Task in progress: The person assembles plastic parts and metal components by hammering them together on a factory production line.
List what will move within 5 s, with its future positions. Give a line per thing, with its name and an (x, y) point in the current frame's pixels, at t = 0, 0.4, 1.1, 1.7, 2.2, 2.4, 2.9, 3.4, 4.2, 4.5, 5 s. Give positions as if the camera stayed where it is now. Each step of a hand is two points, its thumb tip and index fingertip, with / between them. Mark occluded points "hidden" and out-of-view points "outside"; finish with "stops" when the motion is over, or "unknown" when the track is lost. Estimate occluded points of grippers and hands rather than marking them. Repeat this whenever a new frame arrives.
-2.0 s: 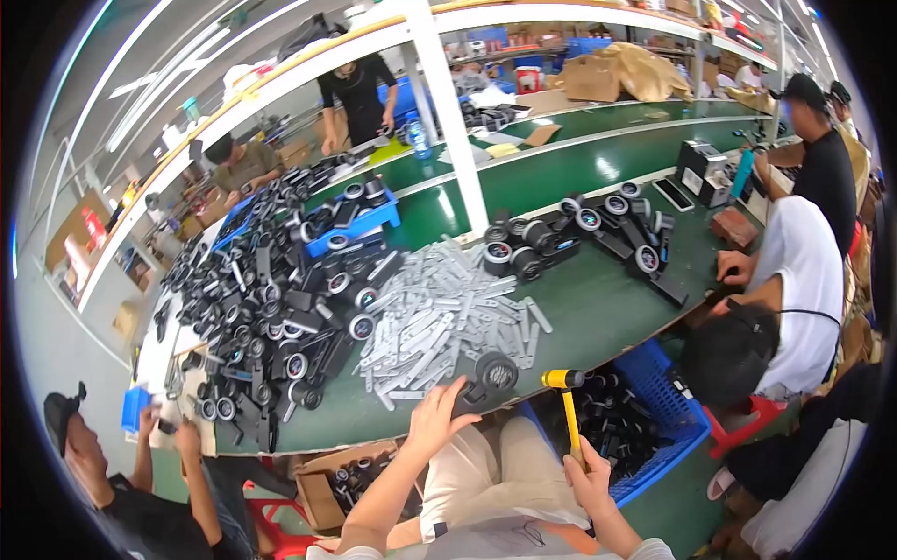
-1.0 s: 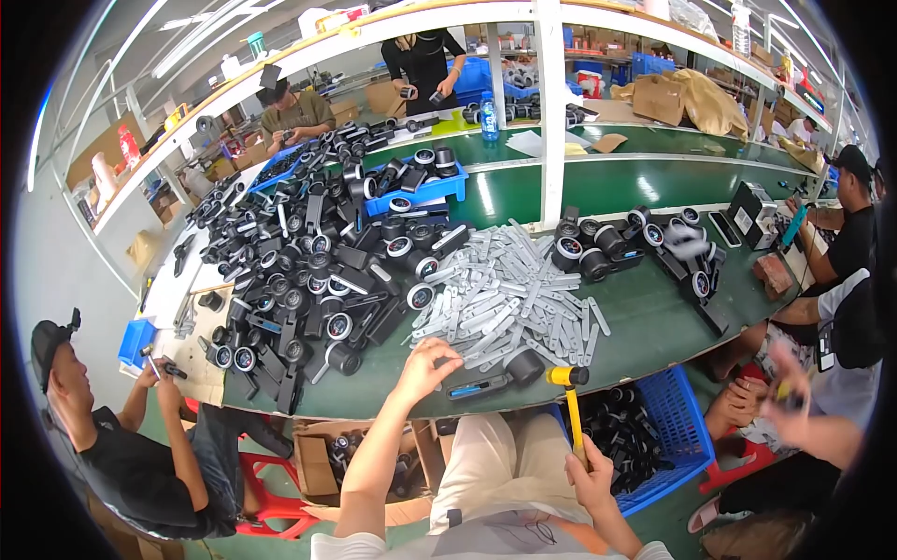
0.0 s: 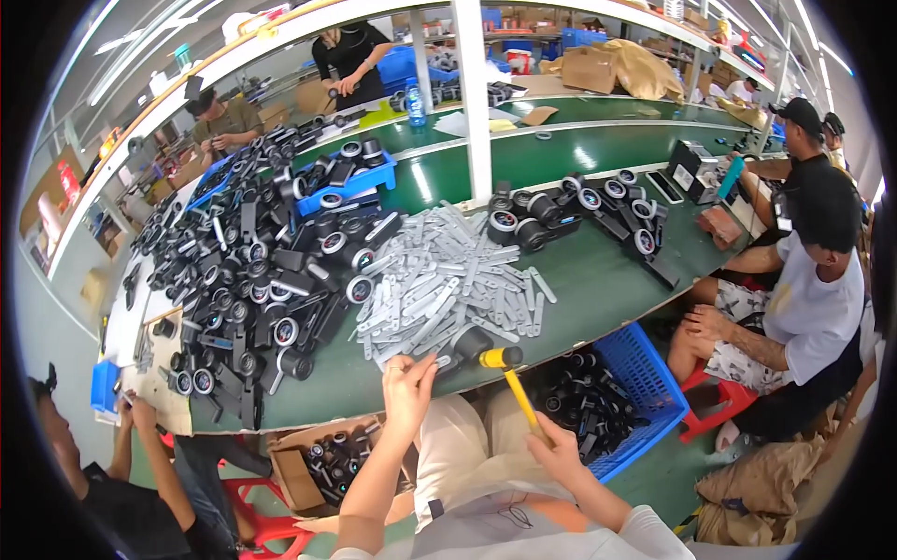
yellow-handled mallet: (519, 391) (518, 389) (490, 375) (491, 371) (471, 390) (468, 391) (445, 400) (473, 385) (506, 369) (511, 365) (532, 377)
black plastic handheld fan body: (453, 356) (453, 357) (455, 360) (455, 361) (456, 360) (457, 359) (461, 358) (460, 356) (447, 360) (221, 271) hidden
silver-gray cover strip: (432, 365) (436, 365) (440, 371) (438, 371) (434, 373) (435, 373) (446, 368) (440, 370) (428, 370) (222, 286) hidden
left hand: (435, 368)/(431, 355) (438, 367)/(435, 353) (443, 371)/(441, 363) (443, 380)/(425, 362) (439, 383)/(426, 367) (432, 386)/(421, 370) (431, 388)/(422, 374) (435, 386)/(424, 372) (422, 389)/(410, 373) (236, 316)/(218, 307) (434, 311)/(436, 303)
right hand: (525, 441)/(533, 414) (524, 440)/(530, 414) (518, 419)/(517, 390) (519, 415)/(516, 386) (508, 428)/(500, 399) (504, 424)/(497, 396) (486, 435)/(475, 408) (506, 425)/(503, 398) (529, 412)/(528, 386) (531, 410)/(531, 385) (542, 423)/(548, 399)

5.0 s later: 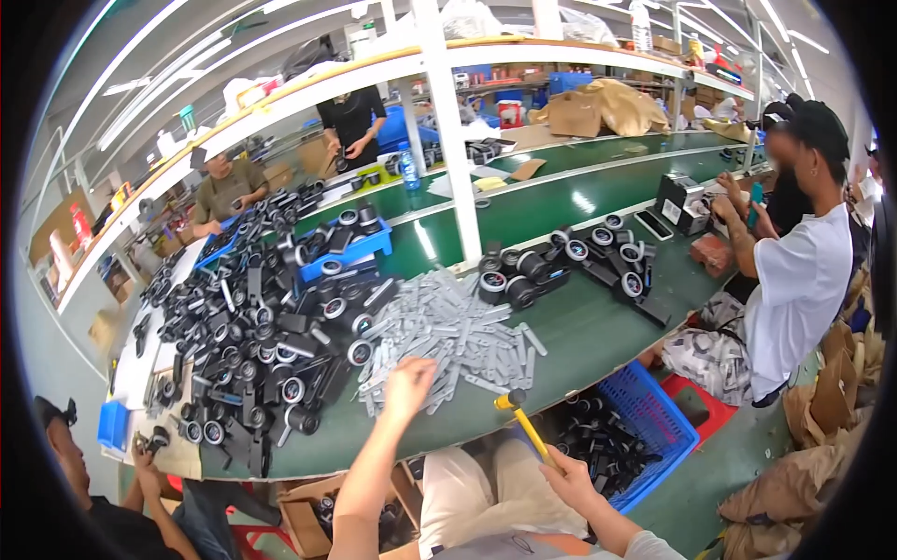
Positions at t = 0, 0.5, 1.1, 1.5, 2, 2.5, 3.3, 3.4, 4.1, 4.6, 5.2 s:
yellow-handled mallet: (528, 427) (584, 419) (583, 422) (541, 425) (535, 427) (531, 436) (489, 432) (496, 426) (475, 442) (469, 446) (450, 448)
black plastic handheld fan body: (534, 287) (530, 287) (480, 337) (454, 420) (453, 418) (458, 416) stops
silver-gray cover strip: hidden hidden hidden hidden (430, 391) (436, 420) (442, 426) (443, 425) (436, 429) (442, 429) (448, 420)
left hand: (431, 370)/(432, 362) (551, 290)/(549, 275) (456, 354)/(437, 335) (434, 444)/(421, 427) (436, 396)/(434, 392) (442, 424)/(438, 407) (448, 426)/(443, 419) (448, 427)/(443, 422) (438, 441)/(425, 423) stops
right hand: (541, 470)/(546, 447) (583, 463)/(588, 442) (581, 467)/(584, 444) (550, 473)/(550, 448) (545, 474)/(547, 448) (543, 481)/(544, 456) (518, 470)/(514, 442) (520, 467)/(517, 439) (513, 474)/(504, 448) (507, 474)/(497, 450) (490, 478)/(480, 455)

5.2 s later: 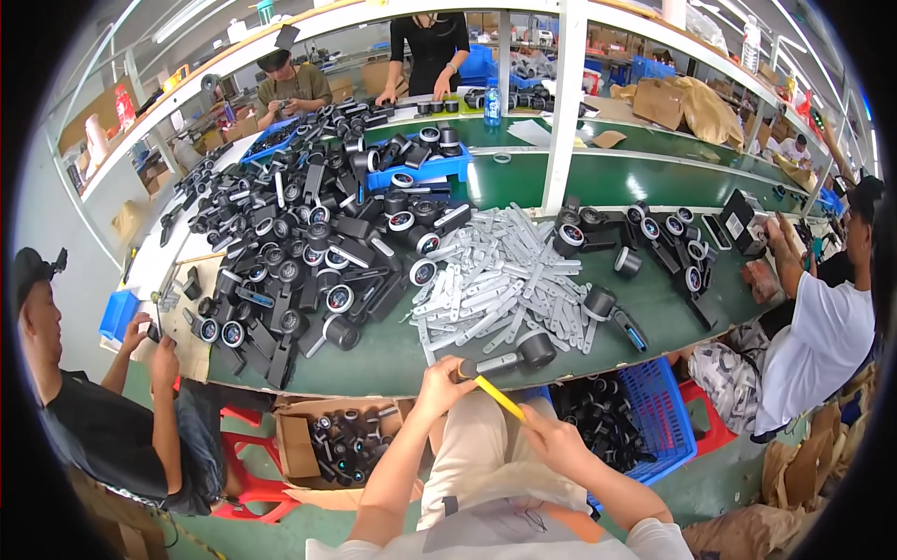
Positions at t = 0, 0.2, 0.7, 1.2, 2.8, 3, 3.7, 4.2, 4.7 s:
yellow-handled mallet: (495, 393) (523, 390) (544, 377) (569, 378) (597, 383) (591, 379) (587, 381) (577, 385) (541, 391)
black plastic handheld fan body: (509, 361) (507, 361) (505, 357) (377, 293) hidden hidden hidden hidden hidden
black plastic handheld fan body: (614, 315) (614, 315) (614, 315) (614, 315) (506, 361) stops
silver-gray cover strip: (493, 364) (482, 369) (484, 363) (363, 311) hidden hidden hidden hidden hidden
silver-gray cover strip: hidden hidden hidden hidden hidden hidden (444, 331) (489, 362) (488, 367)
left hand: (476, 383)/(470, 366) (478, 382)/(471, 364) (478, 377)/(471, 360) (362, 333)/(345, 320) (483, 381)/(478, 359) (475, 349)/(465, 332) (457, 337)/(452, 323) (491, 367)/(494, 347) (491, 369)/(492, 355)
right hand: (527, 433)/(524, 407) (548, 431)/(546, 405) (561, 416)/(563, 392) (576, 423)/(579, 397) (589, 430)/(597, 407) (584, 428)/(591, 404) (580, 431)/(588, 406) (573, 436)/(582, 410) (552, 436)/(560, 408)

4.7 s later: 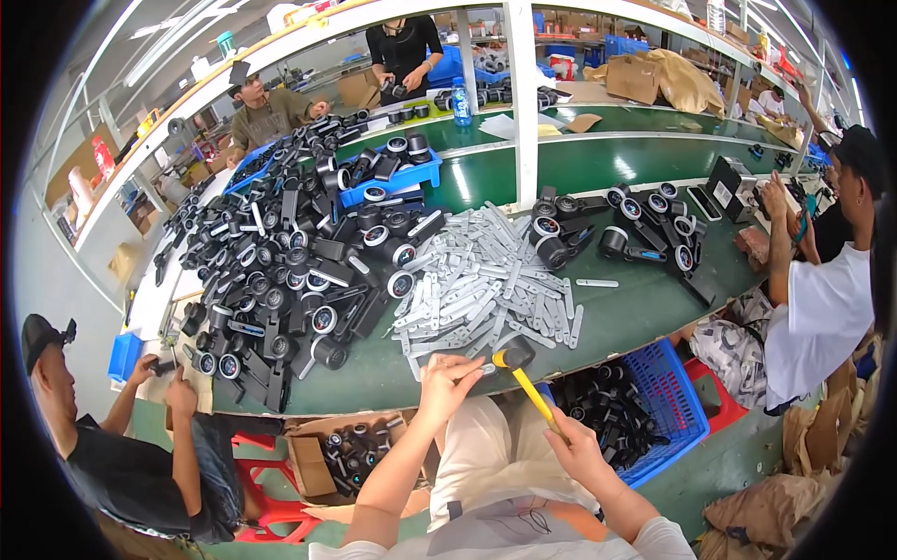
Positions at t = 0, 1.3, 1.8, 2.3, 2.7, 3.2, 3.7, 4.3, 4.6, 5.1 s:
yellow-handled mallet: (531, 391) (503, 396) (508, 392) (488, 396) (474, 397) (524, 382) (537, 375) (527, 383) (533, 383) (564, 377)
black plastic handheld fan body: (493, 364) (493, 362) (492, 364) (494, 357) (494, 356) (491, 359) (393, 349) (376, 353) (226, 239) hidden
silver-gray cover strip: (475, 371) (469, 373) (467, 376) (479, 366) (477, 365) (469, 369) (378, 370) (363, 382) (224, 253) hidden
left hand: (479, 373)/(478, 359) (469, 388)/(461, 370) (467, 388)/(460, 368) (468, 383)/(461, 366) (469, 382)/(459, 365) (467, 382)/(461, 367) (384, 387)/(364, 373) (368, 393)/(346, 386) (233, 281)/(202, 266) (526, 276)/(523, 262)
right hand: (546, 435)/(552, 406) (536, 437)/(533, 406) (536, 433)/(532, 405) (521, 433)/(516, 407) (512, 432)/(505, 408) (551, 424)/(551, 400) (553, 423)/(554, 396) (544, 429)/(543, 402) (549, 428)/(553, 401) (568, 425)/(579, 400)

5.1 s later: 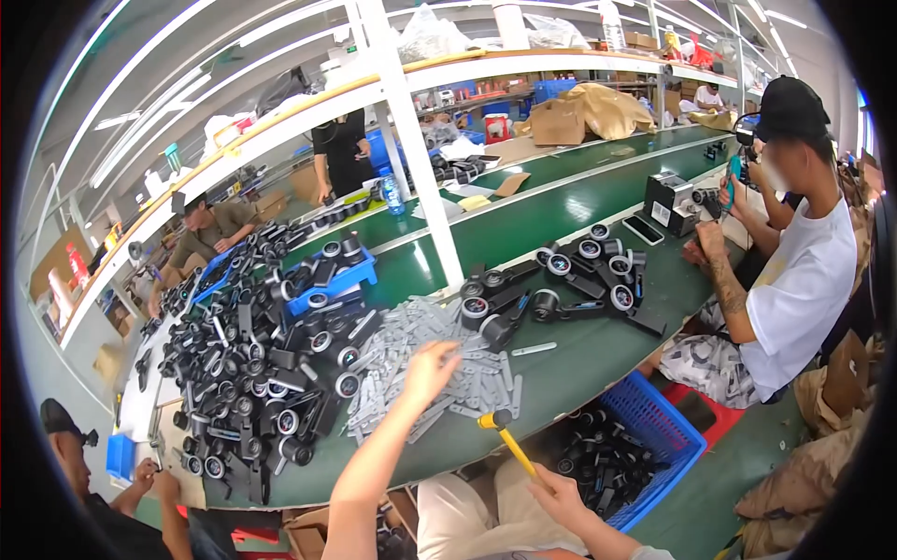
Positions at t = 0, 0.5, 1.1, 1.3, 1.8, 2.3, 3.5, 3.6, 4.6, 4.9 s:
yellow-handled mallet: (513, 445) (589, 439) (533, 444) (509, 456) (507, 457) (502, 462) (458, 455) (451, 455) (416, 480) (416, 477)
black plastic handheld fan body: (505, 322) (498, 301) (430, 438) (423, 448) (424, 448) (426, 444) (432, 443) stops
silver-gray cover strip: hidden hidden hidden hidden (378, 431) (405, 454) (418, 456) stops
left hand: (458, 359)/(454, 345) (511, 301)/(503, 283) (416, 460)/(401, 445) (408, 474)/(394, 462) (394, 442)/(394, 436) (407, 455)/(403, 446) (419, 455)/(415, 453) (418, 457)/(411, 453) (411, 471)/(385, 447) (415, 470)/(382, 446)
right hand: (528, 488)/(534, 463) (586, 482)/(590, 460) (542, 491)/(541, 470) (527, 499)/(522, 478) (523, 502)/(520, 478) (519, 507)/(516, 482) (493, 485)/(483, 461) (490, 484)/(478, 461) (464, 505)/(448, 484) (459, 503)/(446, 481)

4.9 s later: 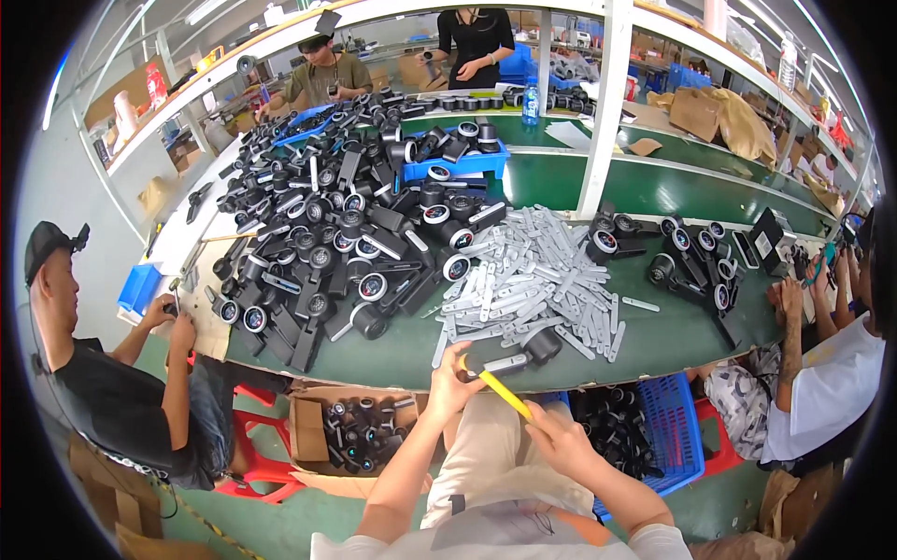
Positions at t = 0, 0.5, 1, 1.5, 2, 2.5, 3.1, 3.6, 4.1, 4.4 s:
yellow-handled mallet: (499, 389) (538, 386) (548, 383) (574, 382) (601, 400) (630, 409) (581, 404) (613, 399) (606, 399) (592, 399)
black plastic handheld fan body: (516, 358) (514, 361) (511, 358) (301, 197) hidden hidden hidden hidden hidden hidden
black plastic handheld fan body: (674, 280) (674, 280) (674, 280) (674, 280) (632, 307) (612, 275) (517, 353) stops
silver-gray cover strip: (502, 364) (490, 369) (491, 367) (294, 215) hidden hidden hidden hidden hidden hidden
silver-gray cover strip: hidden hidden hidden hidden hidden hidden hidden (577, 349) (533, 362) (504, 355)
left hand: (488, 381)/(466, 345) (489, 383)/(468, 348) (488, 380)/(482, 359) (306, 255)/(278, 231) (620, 316)/(626, 294) (609, 273)/(608, 243) (488, 369)/(481, 341) (571, 364)/(575, 353) (520, 373)/(516, 352) (485, 366)/(499, 341)
right hand: (529, 431)/(529, 403) (555, 430)/(558, 401) (565, 426)/(570, 399) (581, 432)/(589, 407) (596, 447)/(610, 425) (616, 455)/(629, 434) (578, 453)/(590, 429) (602, 449)/(612, 427) (600, 447)/(609, 422) (587, 448)/(598, 422)

